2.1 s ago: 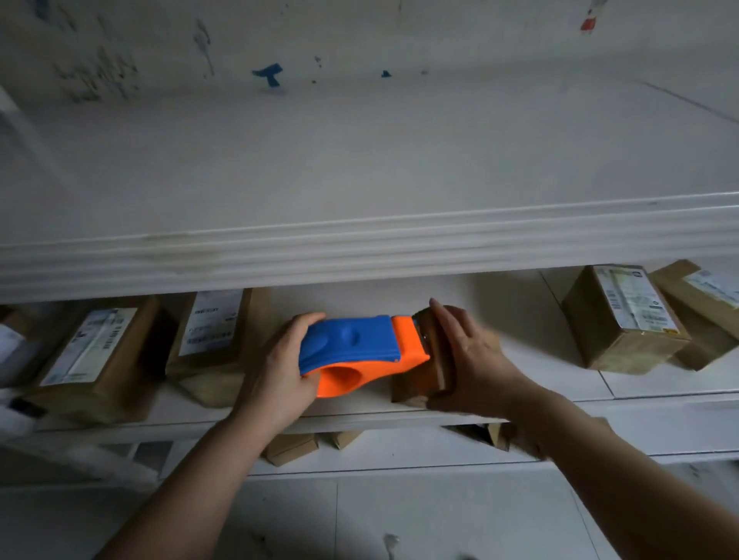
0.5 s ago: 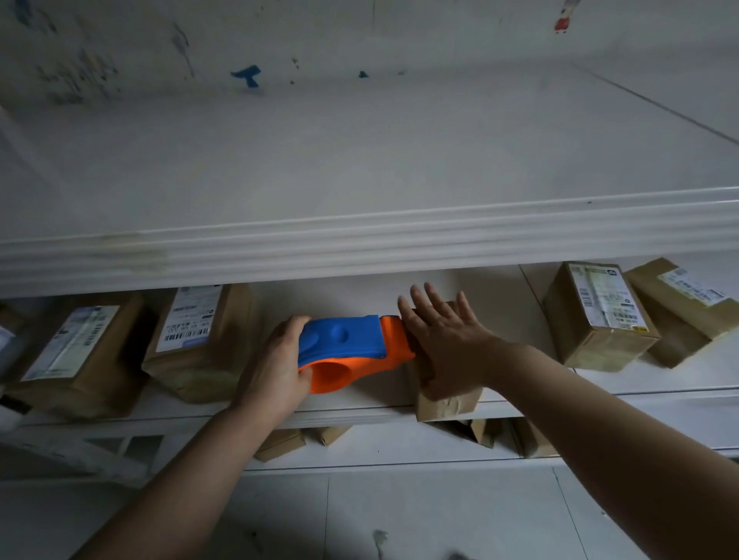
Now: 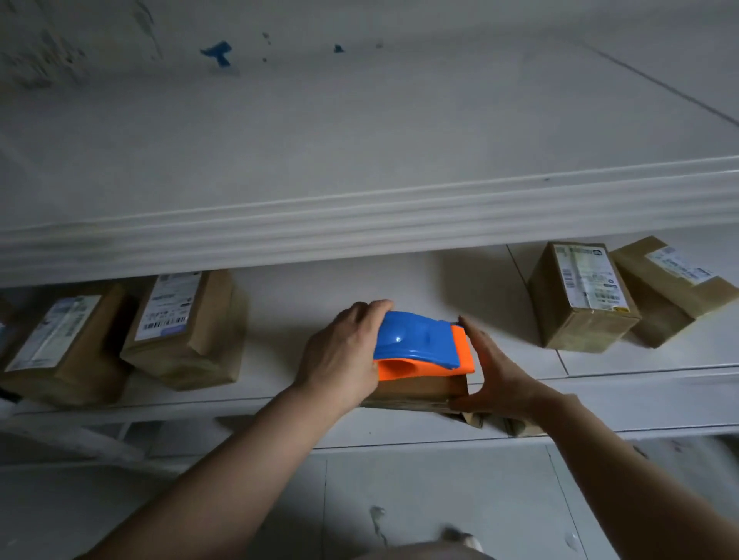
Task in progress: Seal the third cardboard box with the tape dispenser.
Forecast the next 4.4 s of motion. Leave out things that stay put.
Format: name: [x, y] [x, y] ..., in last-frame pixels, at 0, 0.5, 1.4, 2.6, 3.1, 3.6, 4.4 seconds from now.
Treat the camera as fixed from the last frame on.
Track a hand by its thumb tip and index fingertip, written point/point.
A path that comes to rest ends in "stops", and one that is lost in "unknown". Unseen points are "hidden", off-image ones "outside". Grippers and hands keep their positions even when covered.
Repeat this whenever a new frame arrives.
blue and orange tape dispenser: [416, 346] [274, 336] [308, 357] [343, 328] [341, 343] [345, 333] [326, 337]
small cardboard box with label: [416, 379] [412, 365] [408, 365] [440, 361] [435, 361] [417, 348] [430, 362]
left hand: [366, 347]/[388, 294] [225, 343]/[232, 282] [259, 354]/[273, 318] [289, 335]/[292, 271] [291, 348]/[303, 295] [293, 345]/[301, 289] [273, 339]/[284, 277]
right hand: [446, 411]/[461, 316] [440, 397]/[450, 296] [394, 423]/[373, 327] [431, 395]/[435, 284] [425, 396]/[422, 287] [419, 381]/[420, 272] [447, 399]/[453, 299]

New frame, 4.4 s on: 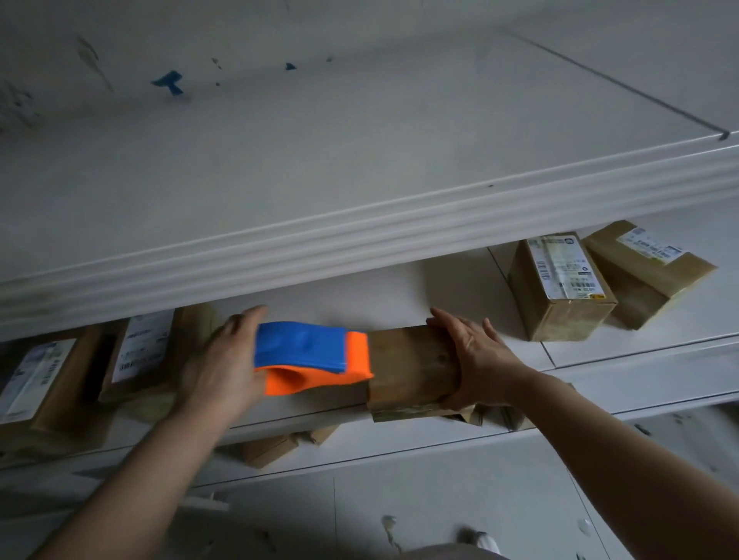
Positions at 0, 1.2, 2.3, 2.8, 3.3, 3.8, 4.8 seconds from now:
blue and orange tape dispenser: [309, 357] [298, 391] [300, 409] [326, 342] [322, 351] stops
small cardboard box with label: [416, 371] [429, 379] [443, 376] [431, 368] [431, 368] [435, 362] [424, 360]
left hand: [254, 364]/[260, 300] [254, 407]/[290, 347] [300, 374]/[311, 361] [295, 379]/[326, 325] [341, 358]/[353, 319] [404, 355]/[395, 342] [424, 348]/[363, 336]
right hand: [437, 406]/[434, 304] [400, 420]/[373, 336] [399, 420]/[371, 342] [393, 407]/[378, 319] [375, 396]/[373, 314] [446, 344]/[450, 338] [440, 345]/[434, 336]

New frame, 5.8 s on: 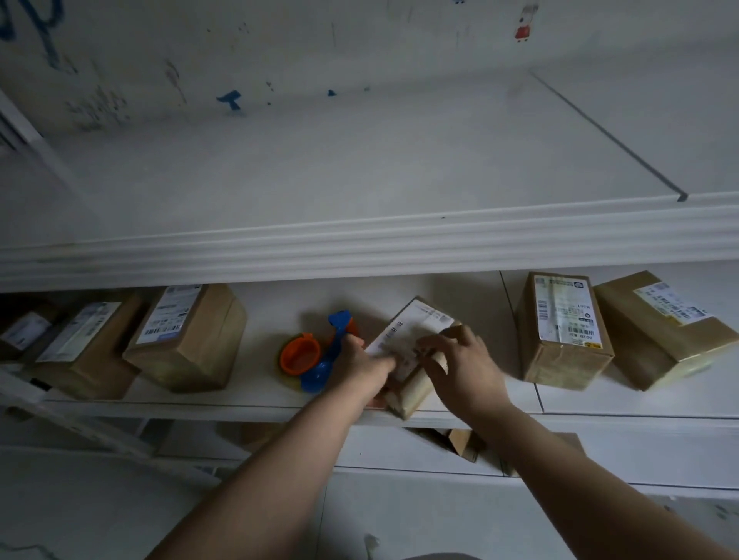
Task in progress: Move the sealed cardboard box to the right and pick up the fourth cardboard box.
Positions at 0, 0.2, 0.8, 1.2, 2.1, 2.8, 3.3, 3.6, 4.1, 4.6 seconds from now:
blue and orange tape dispenser: [316, 353] [316, 353] [305, 353] [326, 341] [319, 340] stops
small cardboard box with label: [410, 352] [443, 328] [437, 328] stops
larger cardboard box with label and yellow tape: [187, 337] [187, 337] [187, 337] [184, 334] [249, 356] [236, 353] [238, 369] [234, 354] [218, 361] [218, 355]
left hand: [397, 356]/[372, 341] [399, 355]/[407, 347] [262, 366]/[269, 357] [190, 336]/[162, 310] [196, 380]/[198, 316] [186, 378]/[184, 332] [189, 368]/[187, 365] [182, 387]/[175, 355] [153, 344]/[184, 352] [173, 358]/[178, 360]
right hand: [422, 354]/[419, 338] [455, 343]/[447, 310] [304, 379]/[282, 351] [316, 361]/[299, 336] [274, 321]/[270, 329] [259, 329]/[272, 336] [267, 380]/[268, 364] [275, 396]/[277, 351] [252, 374]/[264, 356] [231, 337]/[265, 320]

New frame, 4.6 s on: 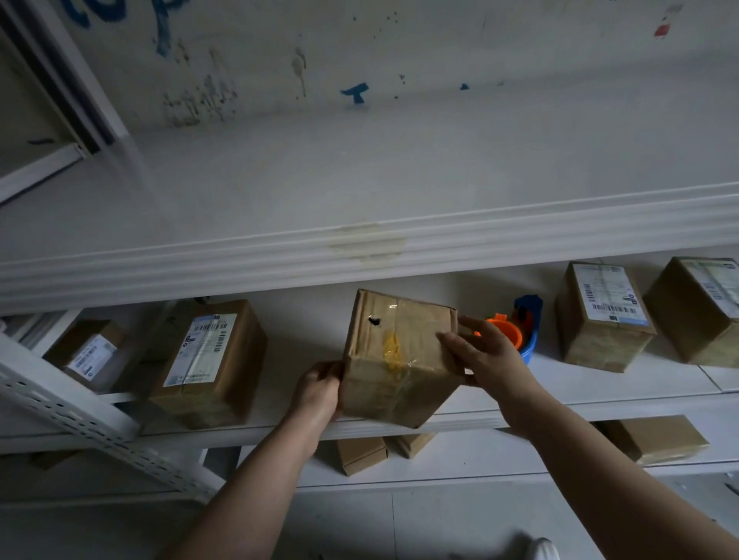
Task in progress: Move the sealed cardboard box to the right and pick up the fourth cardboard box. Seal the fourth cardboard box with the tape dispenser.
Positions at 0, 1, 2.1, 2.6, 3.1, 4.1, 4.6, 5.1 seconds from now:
blue and orange tape dispenser: [514, 331] [514, 331] [537, 347] [480, 433] [383, 449] [288, 355] [297, 356] [311, 362]
larger cardboard box with label and yellow tape: [400, 358] [401, 345] stops
left hand: [338, 366]/[349, 367] [398, 370]/[363, 342] [539, 365]/[526, 339] [441, 451]/[459, 398] [358, 495]/[387, 390] [257, 388]/[288, 317] [266, 386]/[296, 317] [281, 390]/[311, 322]
right hand: [442, 334]/[451, 316] [444, 315]/[432, 307] [638, 352]/[615, 340] [537, 374]/[512, 405] [453, 409]/[440, 427] [461, 301]/[452, 302] [459, 316]/[452, 318] [444, 327]/[457, 319]

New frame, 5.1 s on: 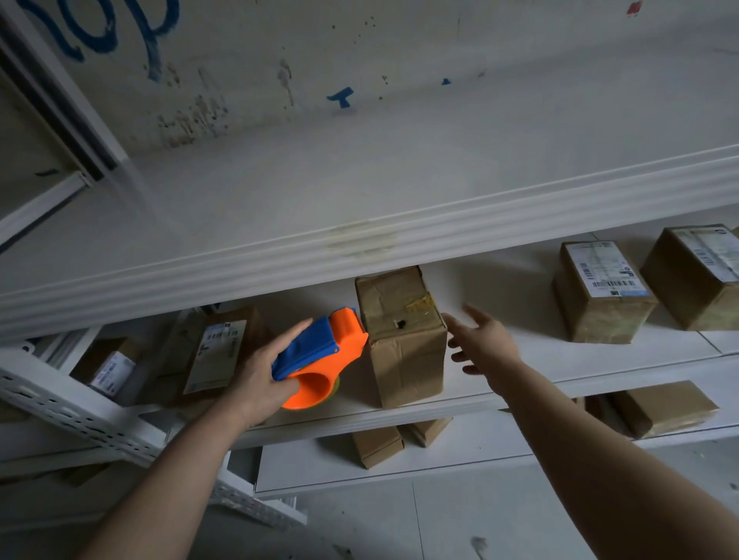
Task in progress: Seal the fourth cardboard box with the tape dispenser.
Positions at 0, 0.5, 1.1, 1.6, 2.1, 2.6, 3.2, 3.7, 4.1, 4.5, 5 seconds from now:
blue and orange tape dispenser: [320, 358] [323, 358] [393, 343] [535, 326] [458, 322] [386, 334] [391, 337] [380, 340] [390, 342] [450, 330] [552, 323]
larger cardboard box with label and yellow tape: [402, 335] [397, 333] [442, 322] [515, 336] [516, 333] [502, 336] [501, 333] [499, 334] [499, 333] [507, 325] [553, 320]
left hand: [294, 387]/[316, 320] [301, 386]/[318, 318] [371, 374]/[382, 303] [499, 343]/[523, 279] [415, 329]/[435, 273] [341, 341]/[367, 294] [346, 344]/[373, 289] [336, 348]/[361, 296] [345, 346]/[379, 302] [399, 348]/[429, 289] [485, 345]/[501, 272]
right hand: [444, 314]/[456, 306] [413, 351]/[397, 315] [466, 346]/[466, 297] [549, 366]/[544, 276] [543, 364]/[553, 265] [547, 366]/[524, 289] [482, 396]/[461, 322] [480, 371]/[461, 330] [480, 366]/[453, 315] [528, 360]/[540, 293] [570, 356]/[566, 278]

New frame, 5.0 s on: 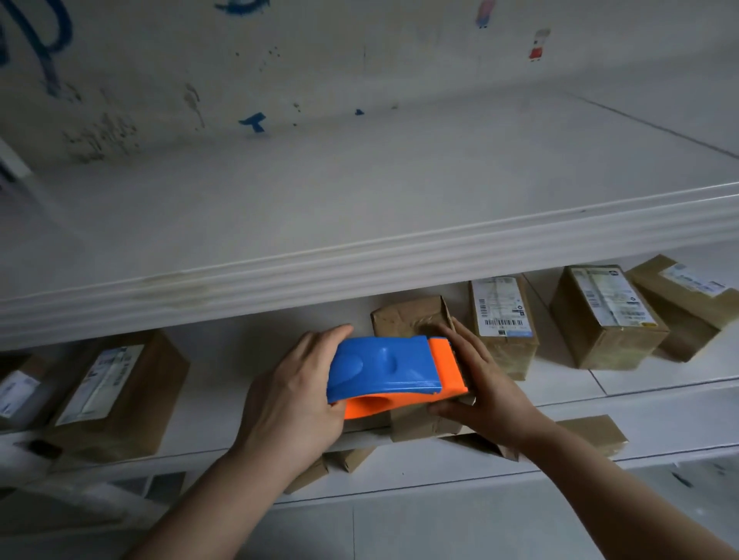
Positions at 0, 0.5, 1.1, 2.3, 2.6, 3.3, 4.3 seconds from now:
blue and orange tape dispenser: [395, 374] [310, 364] [325, 367] [325, 359] [356, 383] [191, 410] [249, 418]
larger cardboard box with label and yellow tape: [418, 365] [425, 360] [421, 361] [364, 379] [357, 403] [351, 393] [360, 388]
left hand: [329, 393]/[349, 320] [251, 388]/[264, 324] [268, 383]/[283, 334] [268, 378]/[280, 326] [299, 374]/[318, 329] [139, 425]/[147, 361] [196, 416]/[209, 374]
right hand: [427, 403]/[437, 322] [427, 399]/[437, 318] [422, 430]/[407, 345] [397, 371]/[395, 326] [397, 431]/[402, 337] [388, 416]/[382, 333] [327, 465]/[321, 387]

